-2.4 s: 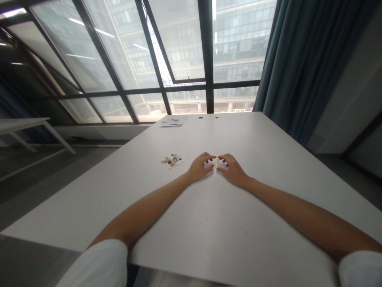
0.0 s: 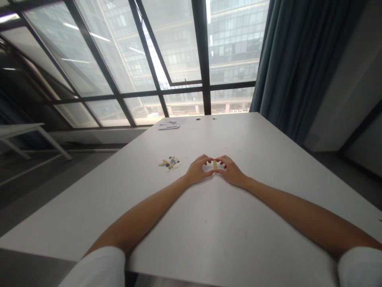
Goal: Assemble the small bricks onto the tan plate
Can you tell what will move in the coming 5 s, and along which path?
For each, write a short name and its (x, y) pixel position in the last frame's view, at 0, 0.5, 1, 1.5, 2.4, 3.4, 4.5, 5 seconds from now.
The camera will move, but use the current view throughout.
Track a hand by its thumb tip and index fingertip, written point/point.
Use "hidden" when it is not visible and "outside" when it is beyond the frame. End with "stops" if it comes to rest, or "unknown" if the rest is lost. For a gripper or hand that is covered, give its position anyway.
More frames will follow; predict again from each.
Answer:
wide tan plate: (215, 165) (222, 162) stops
left hand: (214, 171)/(215, 161) (209, 164)/(213, 161) (210, 166)/(214, 167) (211, 165)/(214, 167) (211, 166)/(214, 168) (211, 167)/(214, 169) (212, 169)/(215, 172) (207, 160)/(210, 161)
right hand: (215, 170)/(214, 162) (223, 166)/(223, 159) (223, 167)/(224, 161) (223, 167)/(224, 161) (224, 167)/(224, 162) (228, 158)/(222, 157) (213, 185)/(208, 186) (213, 186)/(209, 187)

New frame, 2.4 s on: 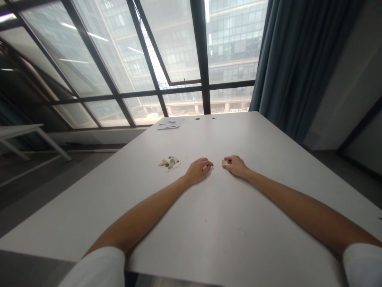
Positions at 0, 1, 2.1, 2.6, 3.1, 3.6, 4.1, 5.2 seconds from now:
left hand: (210, 166)/(214, 167) (210, 166)/(214, 168) (211, 169)/(214, 171) (206, 160)/(210, 161) (171, 154)/(172, 149) (161, 162)/(162, 160) (161, 166)/(161, 164) unknown
right hand: (223, 166)/(224, 161) (227, 157)/(221, 156) (213, 185)/(208, 186) stops

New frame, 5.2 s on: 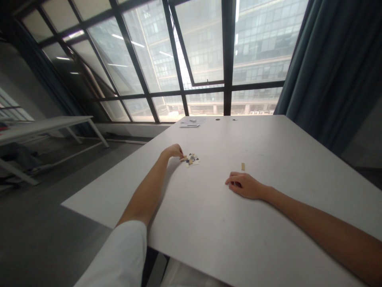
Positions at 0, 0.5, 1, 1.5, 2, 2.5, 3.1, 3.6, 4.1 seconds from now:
narrow tan plate: hidden (198, 152) (228, 157) (234, 166) stops
right hand: (232, 186)/(227, 187) (231, 185)/(227, 187) (234, 172)/(233, 166) (234, 171)/(234, 161) stops

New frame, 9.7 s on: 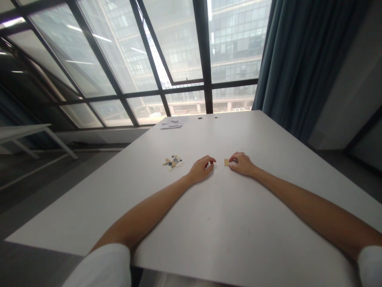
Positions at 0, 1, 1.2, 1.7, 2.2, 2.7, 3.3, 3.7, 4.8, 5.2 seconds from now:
right hand: (231, 165)/(230, 162) (231, 162)/(229, 160) (231, 163)/(229, 160) (230, 163)/(229, 160) (231, 163)/(229, 160) (236, 157)/(233, 156) (233, 161)/(229, 163) (233, 161)/(229, 163) (235, 155)/(230, 156) (222, 176)/(218, 179)

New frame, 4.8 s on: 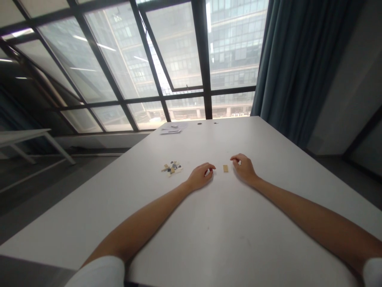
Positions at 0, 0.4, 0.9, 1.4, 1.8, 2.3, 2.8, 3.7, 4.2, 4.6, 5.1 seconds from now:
left hand: (211, 172)/(215, 170) (212, 173)/(215, 172) (213, 176)/(217, 176) (213, 176)/(216, 177) (214, 176)/(216, 177) (214, 176)/(217, 177) (214, 176)/(217, 177) (214, 176)/(217, 177) (214, 176)/(217, 177) (214, 176)/(217, 177) (202, 159)/(203, 160)
right hand: (235, 161)/(230, 162) (222, 183)/(217, 186) (222, 186)/(219, 189) stops

